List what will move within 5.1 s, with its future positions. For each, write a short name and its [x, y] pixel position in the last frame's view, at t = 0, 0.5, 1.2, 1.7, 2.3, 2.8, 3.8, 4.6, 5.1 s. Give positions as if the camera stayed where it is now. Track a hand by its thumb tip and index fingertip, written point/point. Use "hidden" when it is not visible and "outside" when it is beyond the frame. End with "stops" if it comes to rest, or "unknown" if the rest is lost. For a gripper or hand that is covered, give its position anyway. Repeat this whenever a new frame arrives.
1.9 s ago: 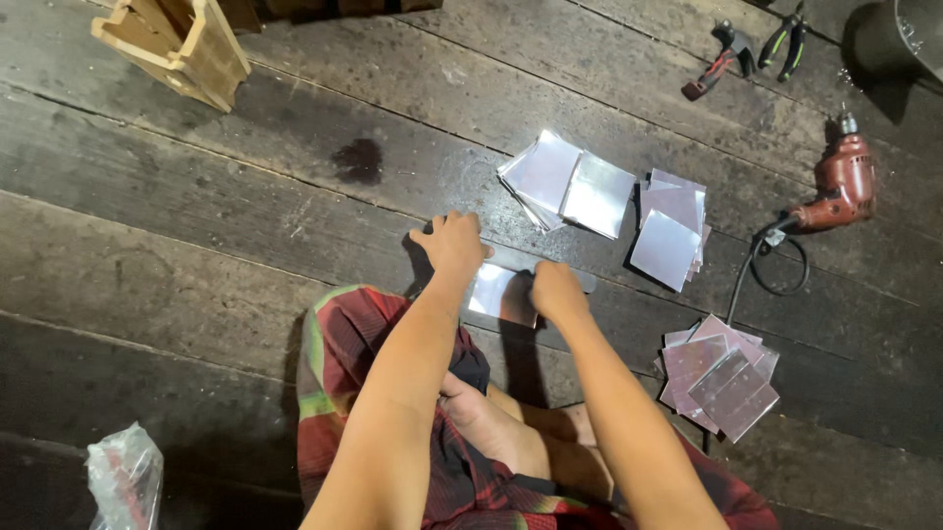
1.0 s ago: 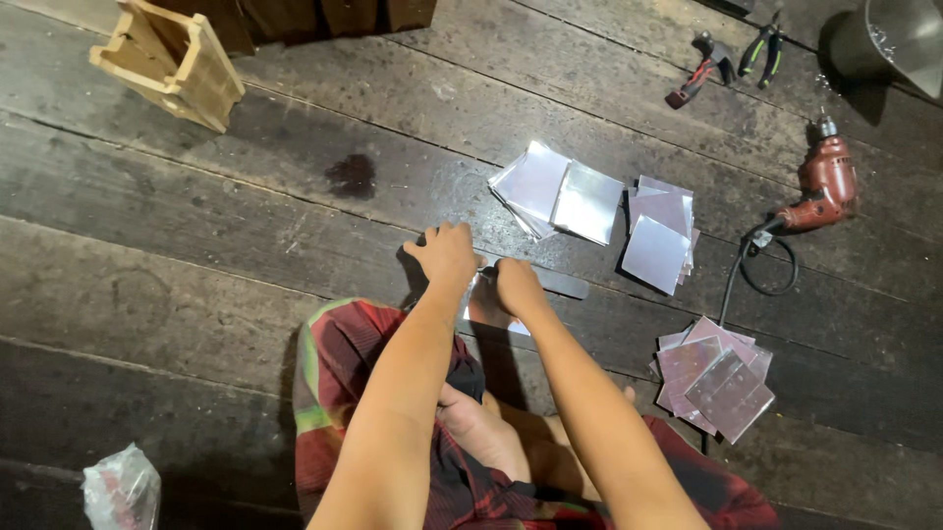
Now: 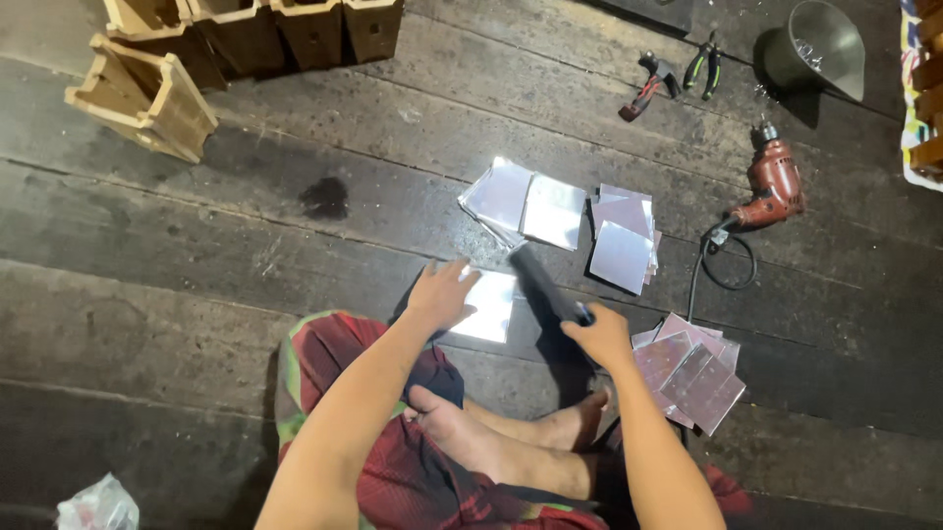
steel ruler: [545, 289] [592, 294] [578, 294] [516, 291] [488, 280] [485, 282] [481, 275] stops
blue-handled cutter: [584, 312] [613, 329] [602, 327] [548, 310] [514, 287] [510, 292] [515, 277] [484, 287] [468, 284]
left hand: [477, 307]/[478, 274] [481, 347]/[493, 295] [483, 332]/[455, 295] [478, 324]/[463, 280] [474, 322]/[452, 277] [474, 322]/[450, 276] [447, 270]/[445, 260] stops
right hand: [563, 325]/[583, 312] [592, 333]/[605, 342] [579, 331]/[595, 340] [533, 321]/[547, 302] [509, 299]/[504, 286] [508, 305]/[503, 292] [508, 290]/[505, 281] [498, 287]/[494, 296] [482, 282]/[478, 292]

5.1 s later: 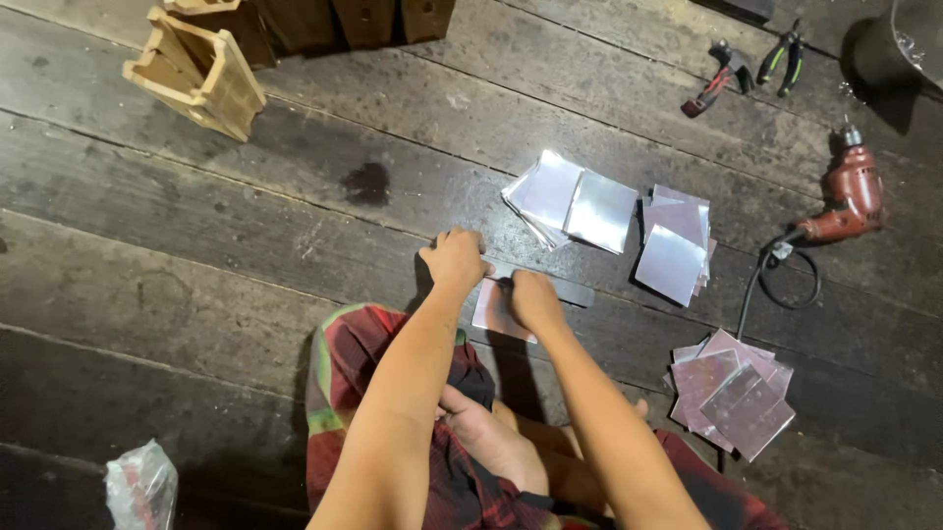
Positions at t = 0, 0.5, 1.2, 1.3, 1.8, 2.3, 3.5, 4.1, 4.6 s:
steel ruler: [517, 274] [518, 270] [519, 274] [518, 270] [516, 268] [528, 276] [485, 233] [472, 228] [478, 235]
blue-handled cutter: [505, 284] [498, 280] [528, 290] [505, 280] [505, 279] [585, 313] [548, 335] [792, 441] hidden
square metal sheet with white back: [502, 305] [503, 304] [508, 302] [505, 304] [504, 302] [511, 303] [535, 301] [758, 396] [768, 381]
left hand: [482, 267]/[481, 255] [483, 266]/[481, 255] [485, 267]/[482, 253] [485, 265]/[483, 253] [478, 260]/[481, 252] [491, 290]/[495, 252] [474, 268]/[464, 233] [470, 264]/[472, 233] [458, 259]/[457, 238]
right hand: [521, 284]/[515, 293] [504, 295]/[505, 283] [530, 298]/[532, 291] [507, 292]/[511, 284] [504, 293]/[512, 283] [577, 319]/[587, 316] [537, 341]/[546, 322] [752, 420]/[774, 437] [659, 289]/[691, 262]

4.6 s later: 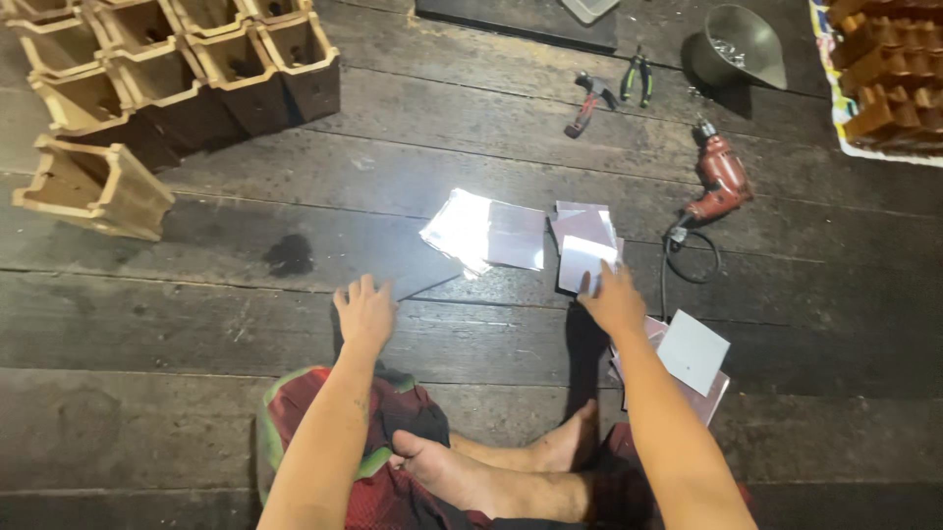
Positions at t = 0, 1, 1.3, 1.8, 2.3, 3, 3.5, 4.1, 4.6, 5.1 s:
steel ruler: [408, 281] [403, 260] [393, 261] [387, 251] [388, 250] [436, 293] [450, 312] [447, 308] [452, 311] [438, 308]
blue-handled cutter: hidden hidden hidden hidden hidden hidden [491, 328] [495, 315] [492, 322] [442, 321]
shiny pinkish square metal sheet: [516, 236] [516, 236] [512, 229] [507, 217] [477, 315] [457, 335] [456, 334] [457, 338] [457, 338] [448, 340]
shiny silver square metal sheet: [588, 266] [604, 253] stops
left hand: [394, 307]/[388, 288] [397, 293]/[377, 275] [392, 290]/[374, 274] [387, 282]/[368, 268] [386, 278]/[368, 264] [424, 314]/[414, 291] [432, 328]/[436, 308] [433, 320]/[434, 306] [426, 311]/[423, 300] [426, 311]/[421, 300]
right hand: [581, 293]/[602, 263] [578, 271]/[588, 258] [513, 264]/[506, 237] [535, 205]/[544, 218] [490, 338]/[492, 332] [426, 385]/[442, 328] [482, 348]/[487, 319] [485, 323]/[491, 308] [493, 335]/[488, 316] [455, 329]/[448, 324]

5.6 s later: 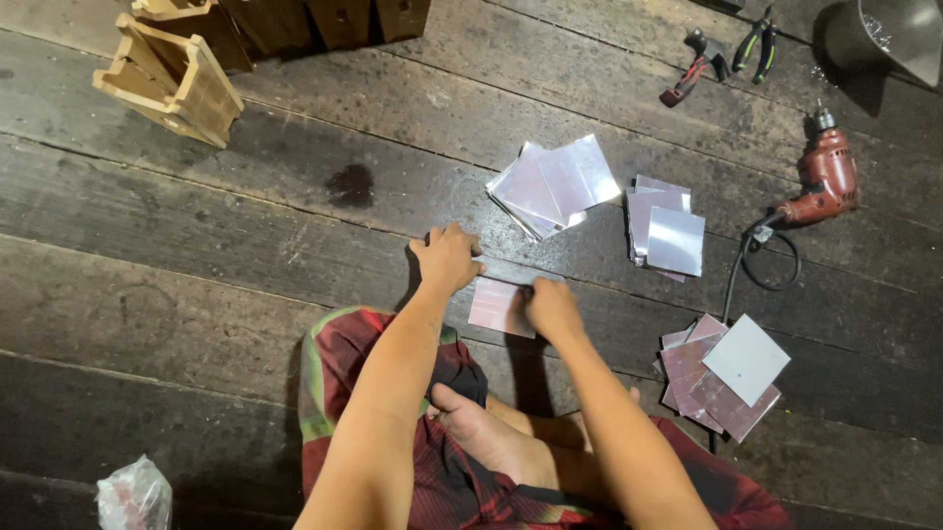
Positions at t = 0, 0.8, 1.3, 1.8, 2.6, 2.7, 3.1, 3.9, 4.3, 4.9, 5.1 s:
steel ruler: [497, 268] [497, 270] [500, 271] [630, 300] [610, 283] [606, 279] [604, 280] [586, 283] [563, 279] [518, 287] [517, 283]
blue-handled cutter: [528, 291] [541, 293] [528, 279] [652, 345] [635, 322] [634, 320] [631, 319] [616, 322] [598, 313] [550, 295] [545, 287]
shiny pinkish square metal sheet: [502, 302] [504, 302] [505, 302] [514, 304] [502, 324] [504, 324] [504, 314] [505, 312] [505, 301] stops
left hand: [481, 267]/[475, 257] [479, 265]/[474, 256] [479, 275]/[474, 256] [500, 321]/[502, 277] [472, 300]/[461, 293] [472, 298]/[465, 284] [466, 302]/[471, 294] [492, 346]/[490, 295] [490, 332]/[491, 277] [487, 331]/[475, 274] [487, 332]/[475, 272]
right hand: [538, 297]/[534, 299] [545, 304]/[547, 299] [539, 289]/[537, 276] [625, 347]/[643, 349] [609, 325]/[626, 327] [605, 322]/[623, 325] [605, 320]/[624, 321] [589, 323]/[607, 333] [575, 318]/[592, 320] [545, 312]/[539, 291] [540, 306]/[534, 285]

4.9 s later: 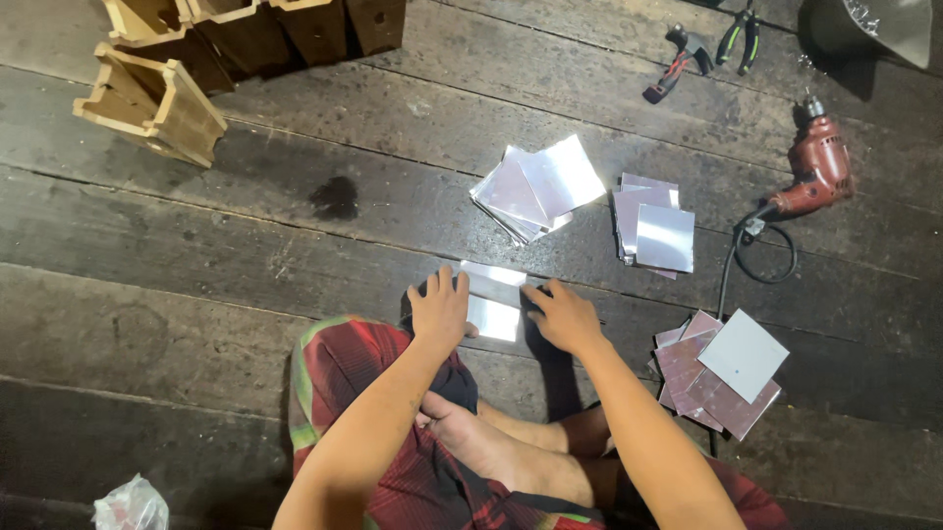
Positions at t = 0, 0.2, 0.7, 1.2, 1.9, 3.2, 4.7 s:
steel ruler: [504, 290] [502, 285] [492, 277] stops
blue-handled cutter: [536, 296] [531, 289] [526, 277] [524, 277] [496, 295] [485, 288] [481, 285]
left hand: [474, 335]/[460, 279] [474, 336]/[459, 276] [472, 335]/[463, 277] [457, 273]/[454, 262] stops
right hand: [532, 313]/[526, 293] [527, 308]/[520, 287] [522, 295]/[516, 276] [527, 297]/[513, 276] [511, 301]/[499, 294] [497, 288]/[494, 291] [491, 288]/[486, 291]

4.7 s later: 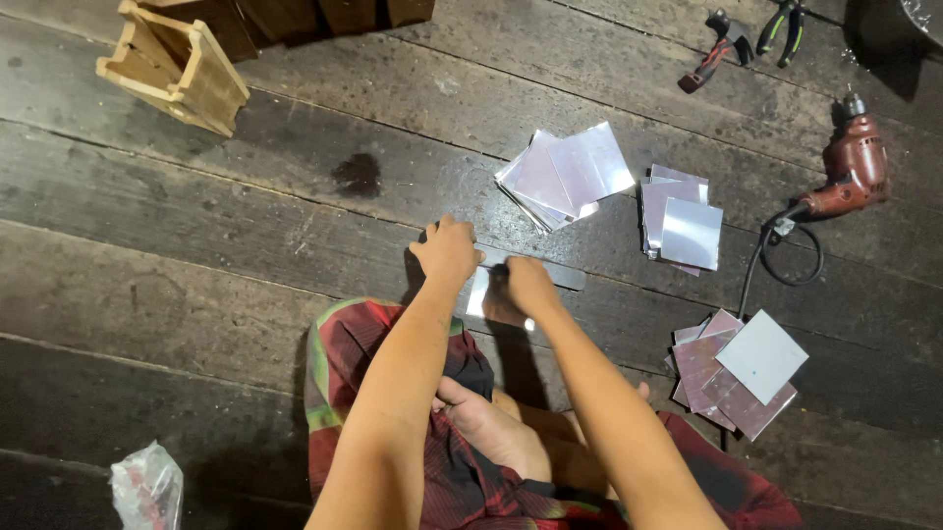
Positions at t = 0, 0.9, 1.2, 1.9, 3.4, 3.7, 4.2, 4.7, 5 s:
steel ruler: [510, 261] [636, 281] [691, 319] [608, 297] [520, 272] [518, 268] stops
blue-handled cutter: [501, 271] [667, 324] [706, 367] [642, 336] [548, 288] [545, 282] [547, 277] stops
shiny pinkish square metal sheet: [501, 291] [509, 291] [514, 294] [520, 303] [514, 296] stops
left hand: [475, 253]/[471, 242] [499, 292]/[494, 244] [498, 330]/[505, 260] [517, 335]/[503, 276] [518, 339]/[520, 279] [514, 333]/[513, 271] [505, 311]/[502, 266] [511, 307]/[500, 253] [500, 285]/[499, 253]
right hand: [511, 275]/[506, 277] [639, 328]/[658, 320] [679, 361]/[691, 363] [613, 342]/[632, 335] [542, 297]/[545, 275] [543, 292]/[543, 273] [541, 289]/[542, 273] stops

